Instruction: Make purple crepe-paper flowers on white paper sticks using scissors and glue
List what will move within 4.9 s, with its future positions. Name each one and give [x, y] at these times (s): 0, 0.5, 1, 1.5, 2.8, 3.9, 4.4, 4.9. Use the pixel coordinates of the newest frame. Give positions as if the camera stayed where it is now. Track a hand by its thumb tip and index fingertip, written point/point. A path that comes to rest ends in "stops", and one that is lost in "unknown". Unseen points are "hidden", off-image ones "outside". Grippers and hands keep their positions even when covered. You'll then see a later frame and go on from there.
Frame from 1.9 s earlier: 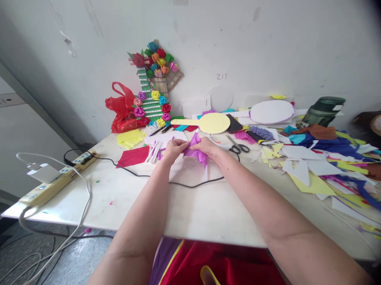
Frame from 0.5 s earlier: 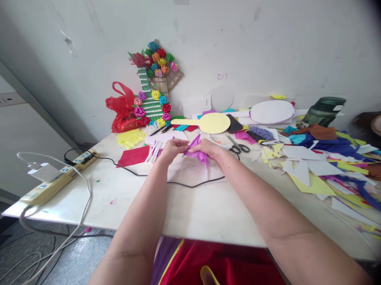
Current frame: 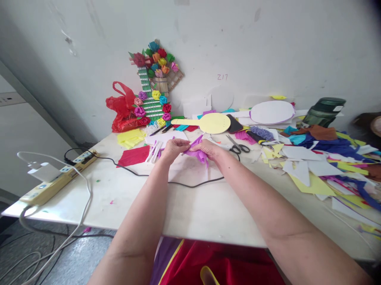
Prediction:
purple crepe paper on white paper stick: [196, 152] [197, 150] [197, 150] [197, 151] [197, 152] [204, 157] [201, 158] [201, 160]
left hand: [193, 147]/[191, 143] [192, 145]/[191, 138] [190, 146]/[191, 143] [190, 147]/[191, 143] [190, 147]/[191, 144] [190, 147]/[192, 147] [194, 147]/[190, 151] [195, 149]/[189, 153]

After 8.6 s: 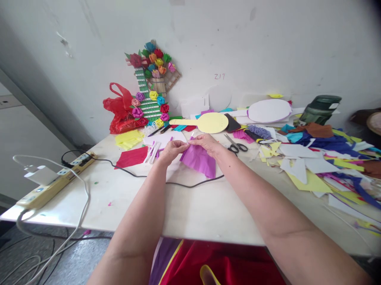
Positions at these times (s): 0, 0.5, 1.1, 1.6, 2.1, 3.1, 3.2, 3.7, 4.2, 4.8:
purple crepe paper on white paper stick: [198, 159] [199, 158] [200, 157] [201, 155] [201, 155] [200, 157] [200, 157] [200, 158] [200, 154] [195, 146]
left hand: [191, 145]/[188, 149] [192, 147]/[187, 152] [191, 147]/[187, 154] [191, 148]/[190, 156] [191, 148]/[189, 156] [185, 143]/[184, 146] [184, 141]/[183, 147] [188, 146]/[187, 150] [188, 148]/[187, 151] [176, 140]/[175, 143]
right hand: [188, 142]/[193, 143] [189, 139]/[194, 141] [192, 138]/[197, 139] [194, 136]/[199, 137] [195, 136]/[200, 136] [191, 143]/[195, 142] stops

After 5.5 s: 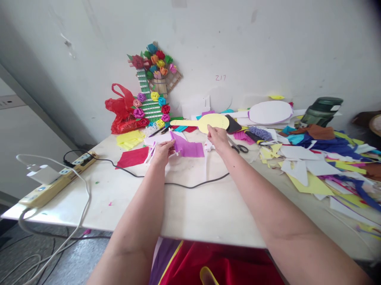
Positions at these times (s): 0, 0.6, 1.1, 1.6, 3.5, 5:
purple crepe paper on white paper stick: [187, 146] [187, 146] [184, 145] [186, 145] [188, 147] [179, 141]
black-handled scissors: [239, 147] [239, 147] [239, 147] [239, 147] [235, 137] [196, 150]
left hand: [175, 141]/[175, 143] [174, 140]/[174, 141] [174, 139]/[173, 142] [173, 138]/[173, 141] [176, 139]/[177, 140] [168, 137]/[169, 138]
right hand: [207, 126]/[209, 135] [196, 136]/[201, 143] [190, 144]/[189, 149] [192, 137]/[202, 145] [234, 139]/[235, 137] [189, 154]/[197, 153]

